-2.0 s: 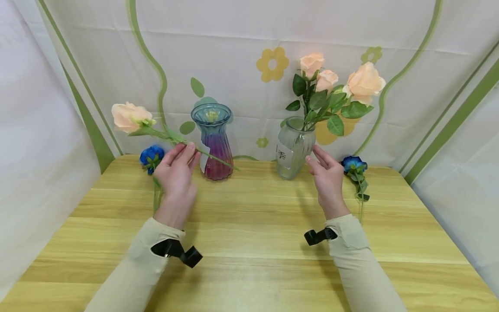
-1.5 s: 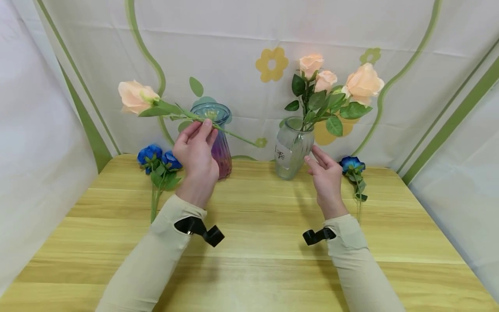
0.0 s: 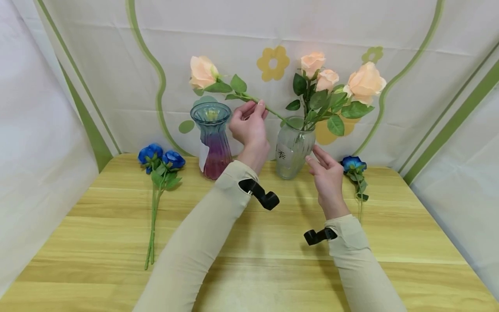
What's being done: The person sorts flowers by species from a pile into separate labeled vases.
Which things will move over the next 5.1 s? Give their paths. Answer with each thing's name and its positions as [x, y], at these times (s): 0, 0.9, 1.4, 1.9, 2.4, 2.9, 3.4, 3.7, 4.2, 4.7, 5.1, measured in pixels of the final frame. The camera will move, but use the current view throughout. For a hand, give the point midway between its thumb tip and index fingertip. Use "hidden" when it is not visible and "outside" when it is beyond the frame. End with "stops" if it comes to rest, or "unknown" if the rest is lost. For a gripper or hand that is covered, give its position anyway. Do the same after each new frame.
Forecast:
peach rose: [223, 88] [265, 89] [279, 92] [288, 103] stops
left hand: [261, 99] [288, 112] [296, 112] [296, 119] [252, 129] [191, 118] [196, 111] [197, 108] stops

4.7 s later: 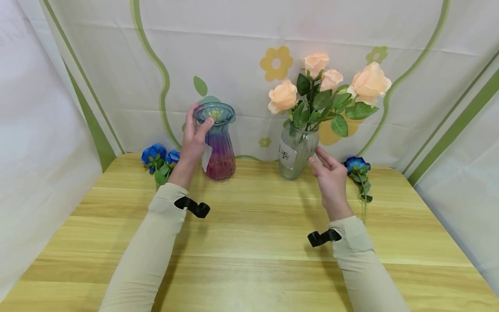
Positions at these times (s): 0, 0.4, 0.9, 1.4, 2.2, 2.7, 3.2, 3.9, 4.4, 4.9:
blue rose with dark leaves: [363, 184] [363, 184] [363, 184] [363, 184] [363, 184] [363, 184] [363, 184] [358, 186] [352, 185] [371, 176]
right hand: [317, 151] [316, 151] [317, 152] [325, 162] [358, 176] [379, 185] [380, 197] [367, 205] [364, 203] [364, 185]

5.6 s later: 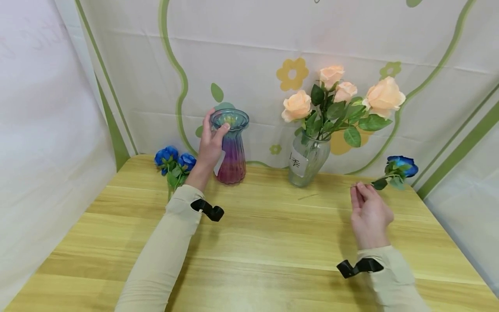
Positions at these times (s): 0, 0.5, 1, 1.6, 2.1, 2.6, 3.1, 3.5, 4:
blue rose with dark leaves: [385, 180] [385, 182] [402, 178] [396, 167] [390, 158] [377, 154] [370, 145] [357, 131] [342, 118]
right hand: [365, 183] [356, 179] [357, 171] [349, 158] [343, 153] [332, 148] [324, 139] [312, 131] [299, 124]

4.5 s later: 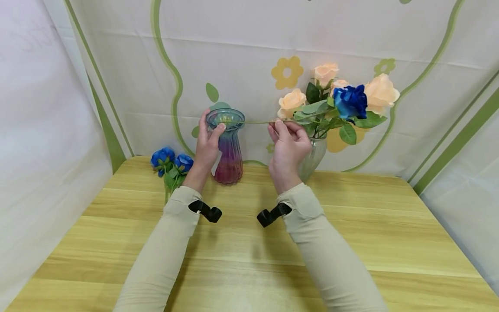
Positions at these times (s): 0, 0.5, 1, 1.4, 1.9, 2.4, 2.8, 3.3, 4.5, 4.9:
blue rose with dark leaves: [318, 110] [311, 104] [305, 93] [296, 94] [269, 87] [256, 92] [244, 100] stops
left hand: [214, 115] [214, 115] [214, 115] [214, 114] [214, 114] [214, 114] [215, 115] [214, 115] [192, 132] [170, 156]
right hand: [280, 120] [275, 115] [270, 110] [260, 111] [244, 113] [242, 116] [246, 124] [239, 146] [236, 152] [236, 152]

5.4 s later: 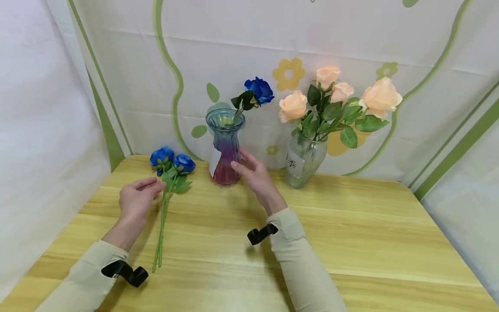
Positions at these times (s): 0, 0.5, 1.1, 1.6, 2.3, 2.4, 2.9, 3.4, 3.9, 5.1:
blue rose with light leaves: [167, 176] [166, 178] [167, 172] [174, 157] [173, 147] [174, 147] [169, 132] [164, 127] [160, 119] [120, 88]
left hand: [159, 181] [164, 191] [167, 189] [170, 178] [176, 164] [177, 162] [180, 148] [185, 140] [181, 123] [166, 97]

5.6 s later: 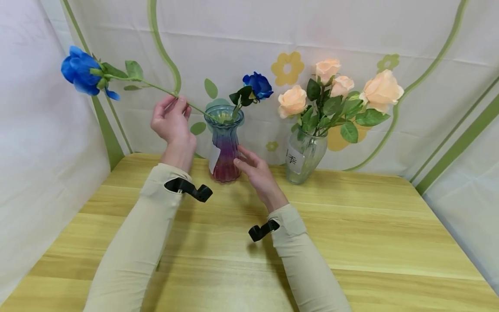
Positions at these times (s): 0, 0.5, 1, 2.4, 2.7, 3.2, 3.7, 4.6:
blue rose with light leaves: [131, 79] [158, 75] [163, 74] [204, 91] stops
left hand: [180, 93] [199, 99] [201, 100] [185, 116] [173, 136] [163, 172] [165, 190] [167, 198]

